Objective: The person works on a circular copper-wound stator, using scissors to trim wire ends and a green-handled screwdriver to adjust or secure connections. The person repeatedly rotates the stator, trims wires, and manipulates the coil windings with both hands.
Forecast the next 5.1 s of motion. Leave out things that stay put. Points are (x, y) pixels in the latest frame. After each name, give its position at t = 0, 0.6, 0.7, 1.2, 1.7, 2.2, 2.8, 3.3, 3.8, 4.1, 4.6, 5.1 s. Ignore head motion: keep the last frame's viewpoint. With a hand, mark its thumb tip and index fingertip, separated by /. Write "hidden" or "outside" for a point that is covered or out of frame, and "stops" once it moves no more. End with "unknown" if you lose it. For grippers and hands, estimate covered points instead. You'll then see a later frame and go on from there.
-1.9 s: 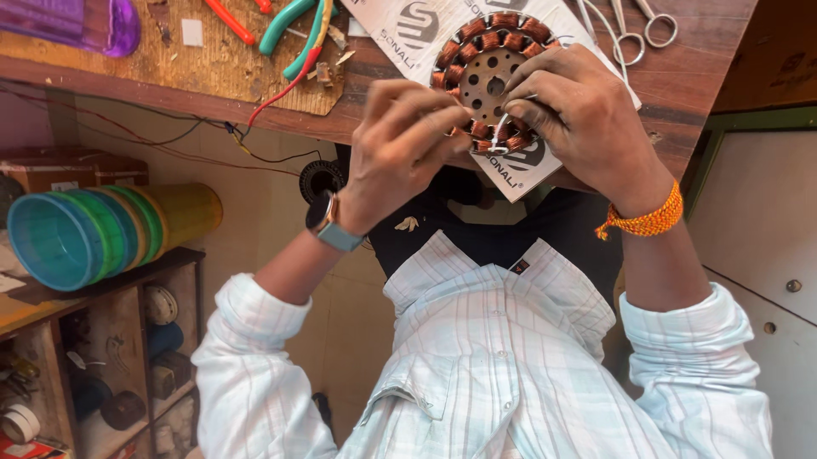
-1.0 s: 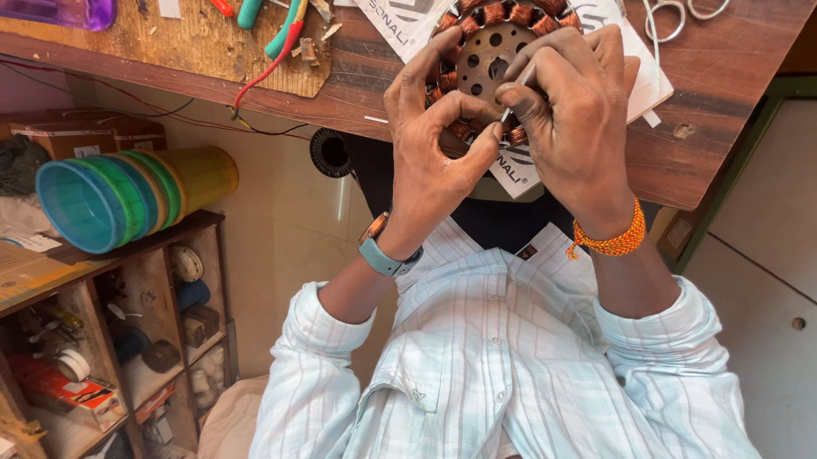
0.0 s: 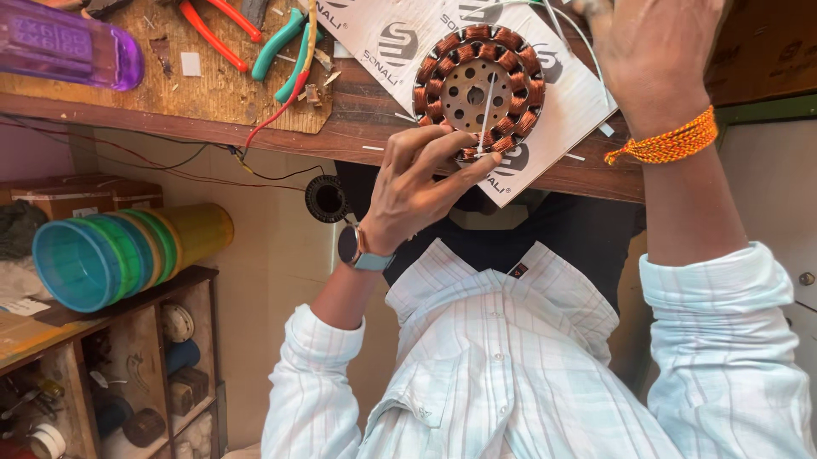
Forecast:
copper-wound circular stator: (479, 93) (479, 90) (480, 89) (469, 86) (469, 86) (467, 86) (470, 87) (464, 85) (475, 83) (494, 94) (491, 75) (467, 66)
steel scissors: (628, 68) (681, 110) (564, 226) (493, 210) (494, 207) (621, 18) outside outside outside stops
short white insulation sleeve: (486, 117) (476, 132) (474, 136) (465, 150) (460, 152) hidden hidden hidden hidden hidden hidden hidden
left hand: (471, 173)/(494, 160) (484, 137)/(478, 110) (487, 137)/(479, 123) (451, 172)/(451, 158) (445, 178)/(444, 166) (457, 174)/(465, 144) (471, 167)/(467, 137) (460, 170)/(459, 132) (464, 164)/(527, 42) (491, 168)/outside (479, 115)/(465, 5) (455, 79)/(426, 39)
right hand: (618, 18)/(627, 5) (659, 119)/(631, 144) (566, 256)/(543, 241) (498, 237)/(476, 209) (503, 230)/(480, 196) (624, 63)/(623, 46) (616, 59)/(607, 38) (597, 63)/(595, 41) (545, 90)/(556, 43) (523, 134)/(506, 93) (508, 100)/(502, 31) (515, 69)/(518, 35)

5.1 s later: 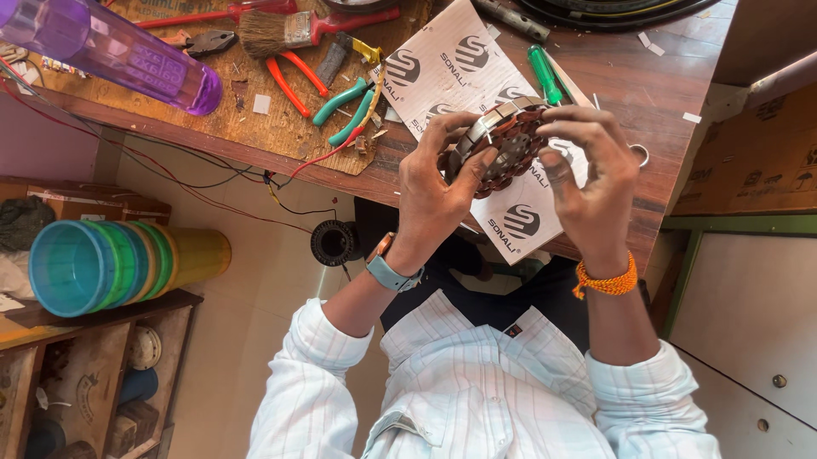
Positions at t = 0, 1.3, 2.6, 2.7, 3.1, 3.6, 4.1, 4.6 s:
copper-wound circular stator: (500, 145) (522, 142) (509, 167) (509, 167) (506, 172) (504, 171) (516, 182) (520, 181)
steel scissors: (574, 93) (574, 93) (662, 178) (688, 205) (566, 234) (551, 211) (543, 218) (534, 220)
left hand: (492, 151)/(476, 119) (500, 155)/(496, 110) (496, 189)/(504, 137) (494, 189)/(504, 133) (486, 198)/(503, 150) (485, 205)/(503, 147) (506, 214)/(517, 164) (505, 201)/(516, 160)
right hand: (541, 152)/(544, 131) (581, 114)/(576, 109) (658, 205)/(670, 182) (677, 231)/(682, 197) (588, 264)/(575, 228) (572, 237)/(559, 211) (568, 245)/(547, 220) (558, 246)/(536, 217)

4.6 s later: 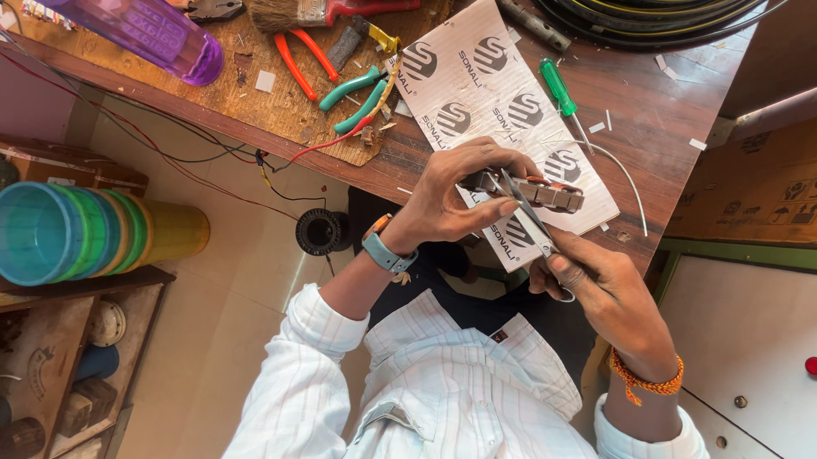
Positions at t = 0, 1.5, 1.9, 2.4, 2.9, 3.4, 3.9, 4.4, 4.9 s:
copper-wound circular stator: (525, 191) (526, 170) (517, 171) (545, 196) (507, 162) (499, 164) (507, 162) stops
steel scissors: (535, 229) (621, 113) (609, 109) stops
green-handled screwdriver: (568, 108) (568, 108) (568, 108) (568, 108) (566, 90) (689, 170) (602, 165) (599, 191) (605, 174)
left hand: (511, 209)/(525, 170) (511, 190)/(519, 127) (516, 192)/(516, 150) (536, 217)/(535, 173) (496, 178)/(502, 138) (489, 183)/(505, 121) (508, 191)/(517, 132) (515, 178)/(523, 137) (503, 166)/(515, 125)
right hand: (554, 257)/(534, 227) (648, 145)/(661, 121) (636, 193)/(632, 182) (637, 217)/(636, 207) (560, 100)/(585, 47) (694, 180)/(696, 134) (589, 172)/(622, 128) (591, 204)/(611, 170) (612, 176)/(628, 150)

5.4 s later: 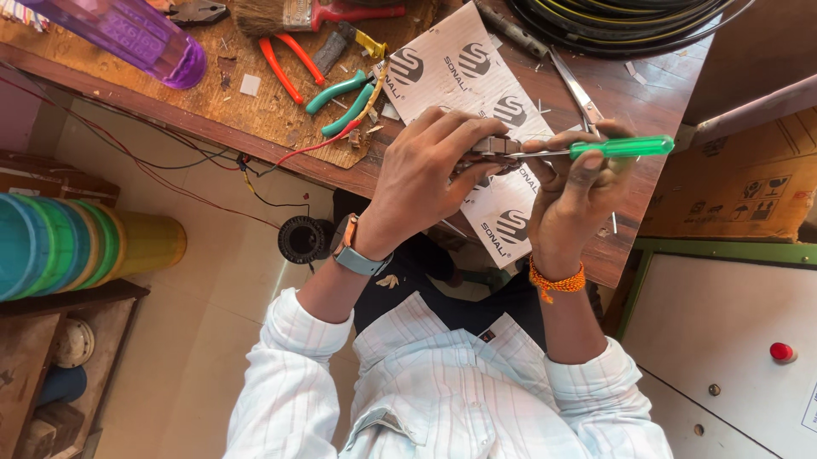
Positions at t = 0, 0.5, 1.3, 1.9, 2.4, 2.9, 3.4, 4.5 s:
copper-wound circular stator: (483, 153) (504, 162) (509, 176) (509, 203) (512, 211) (509, 210) (486, 187) (493, 173)
green-handled screwdriver: (587, 152) (595, 163) (540, 199) (602, 190) (566, 195) (500, 178) (563, 169) (573, 188)
left hand: (494, 166)/(499, 124) (512, 175)/(512, 106) (519, 194)/(522, 153) (527, 230)/(529, 186) (531, 251)/(539, 212) (530, 246)/(534, 209) (496, 215)/(491, 171) (508, 193)/(508, 119)
right hand: (593, 157)/(597, 127) (598, 179)/(619, 143) (566, 221)/(589, 194) (646, 220)/(652, 192) (615, 248)/(631, 215) (569, 245)/(592, 213) (642, 198)/(641, 167) (567, 207)/(580, 179)

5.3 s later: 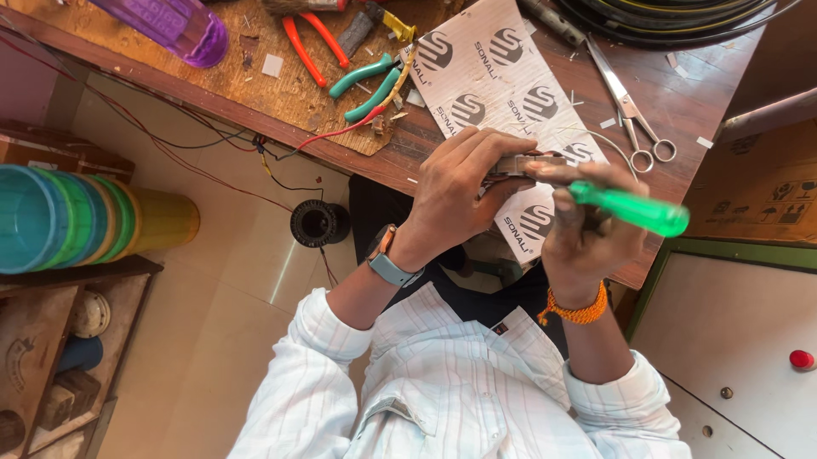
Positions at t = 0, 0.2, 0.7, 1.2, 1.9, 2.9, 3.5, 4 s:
copper-wound circular stator: (513, 167) (508, 176) (511, 205) (510, 208) (503, 198) (526, 190) (523, 191) (525, 196)
green-handled screwdriver: (592, 195) (577, 224) (632, 256) (604, 250) (576, 212) (648, 199) (648, 192) (651, 187)
left hand: (527, 184)/(531, 143) (525, 194)/(528, 155) (520, 246)/(536, 206) (520, 257)/(540, 216) (521, 234)/(526, 188) (526, 213)/(534, 168) (532, 219)/(534, 173) (535, 231)/(536, 166)
right hand: (564, 192)/(590, 168) (544, 225)/(561, 198) (598, 245)/(633, 229) (569, 231)/(599, 217) (545, 206)/(568, 191) (614, 199)/(629, 186) (633, 199)/(640, 180) (663, 202)/(661, 176)

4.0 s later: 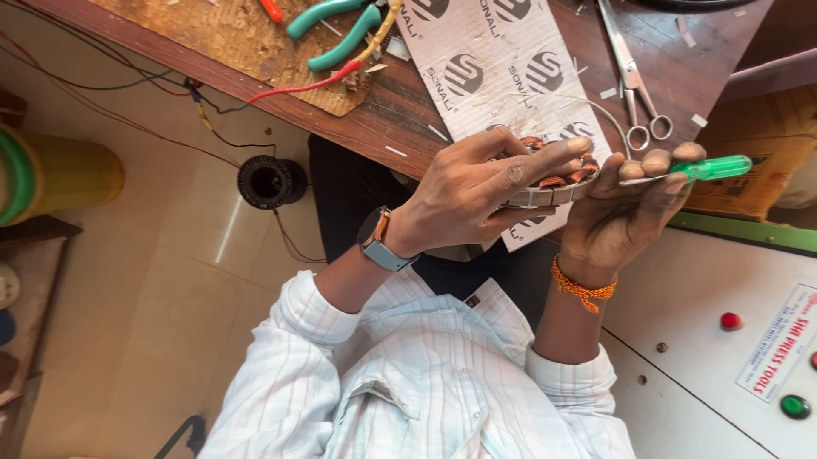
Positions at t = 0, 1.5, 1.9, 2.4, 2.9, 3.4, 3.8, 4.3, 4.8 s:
copper-wound circular stator: (539, 173) (530, 147) (533, 157) (527, 160) (535, 152) (529, 150) stops
green-handled screwdriver: (679, 172) (537, 176) (536, 125) (624, 111) (604, 198) (589, 190) (594, 189) (583, 192) (592, 196)
left hand: (550, 215)/(574, 146) (533, 165)/(536, 120) (521, 178)/(527, 131) (526, 180)/(535, 134) (540, 176)/(547, 130) (536, 173)/(542, 128) (536, 174)/(540, 131) stops
right hand: (680, 186)/(681, 158) (573, 126)/(585, 85) (539, 144)/(536, 89) (607, 116)/(598, 68) (583, 201)/(594, 170) (582, 194)/(576, 167) (585, 193)/(586, 167) (584, 196)/(575, 172) (590, 195)/(580, 173)

